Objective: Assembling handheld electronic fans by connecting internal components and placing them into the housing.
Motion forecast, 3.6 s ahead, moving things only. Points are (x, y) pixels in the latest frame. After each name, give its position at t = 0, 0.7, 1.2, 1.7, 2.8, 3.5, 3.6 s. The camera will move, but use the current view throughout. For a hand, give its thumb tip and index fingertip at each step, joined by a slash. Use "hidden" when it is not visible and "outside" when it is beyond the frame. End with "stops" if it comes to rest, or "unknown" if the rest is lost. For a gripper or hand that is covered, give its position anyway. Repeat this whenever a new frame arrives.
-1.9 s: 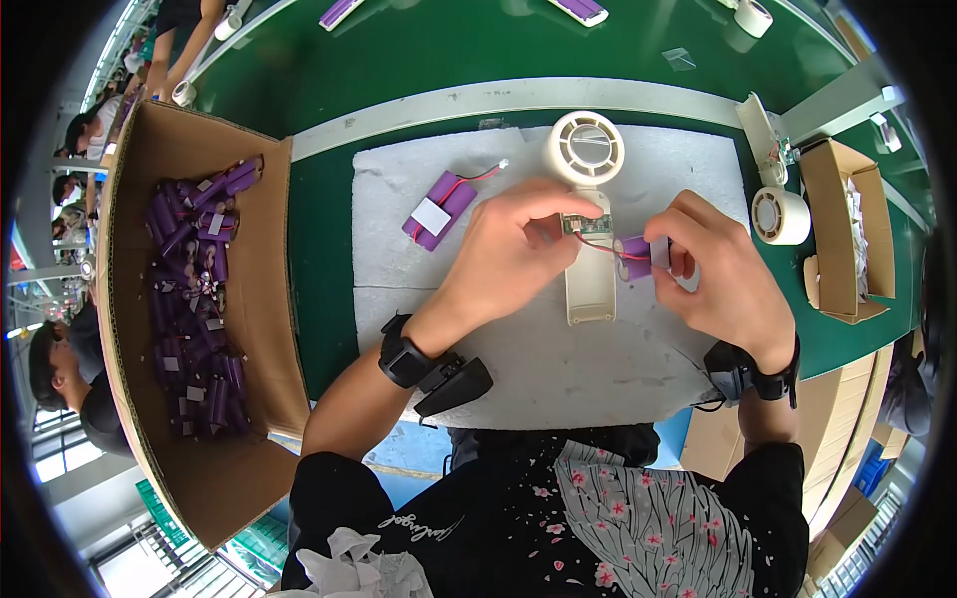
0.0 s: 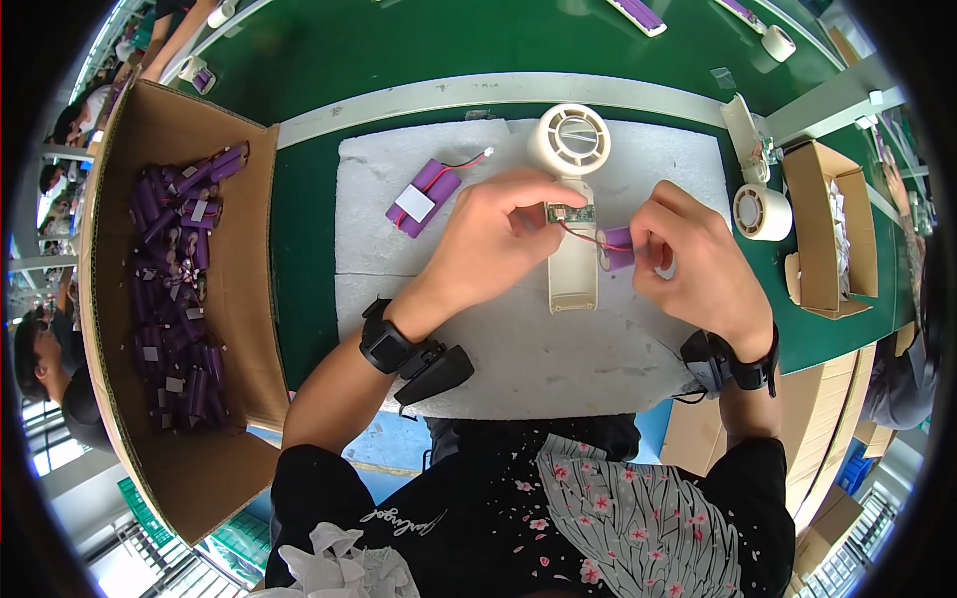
purple battery pack with wires: (634, 247) (631, 249) (632, 244) (640, 238) (639, 273) stops
right hand: (652, 259)/(652, 247) (654, 262)/(654, 250) (653, 258)/(652, 248) (656, 245)/(655, 234) (625, 283)/(599, 238) (664, 332)/(606, 224) (662, 335)/(606, 227)

